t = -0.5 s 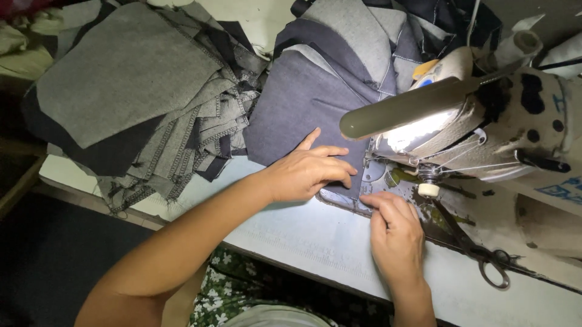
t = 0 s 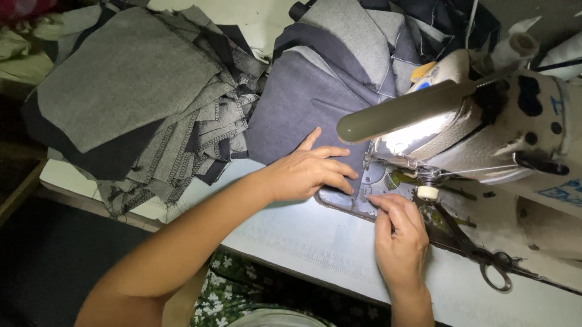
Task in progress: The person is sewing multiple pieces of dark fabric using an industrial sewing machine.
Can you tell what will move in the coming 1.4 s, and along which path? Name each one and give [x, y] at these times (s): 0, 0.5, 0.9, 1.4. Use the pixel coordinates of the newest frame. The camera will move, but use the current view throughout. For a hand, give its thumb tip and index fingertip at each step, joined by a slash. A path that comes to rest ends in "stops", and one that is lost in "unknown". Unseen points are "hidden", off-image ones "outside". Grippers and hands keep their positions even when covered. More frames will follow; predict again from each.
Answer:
dark blue fabric piece: [305, 109] [308, 90] [341, 87] [318, 103]
left hand: [322, 181]/[350, 192] [339, 138]/[355, 152] [381, 90]/[380, 56] [226, 107]/[231, 88]
right hand: [385, 212]/[371, 199] [384, 212]/[369, 200] [385, 218]/[368, 208] [381, 220]/[365, 210]

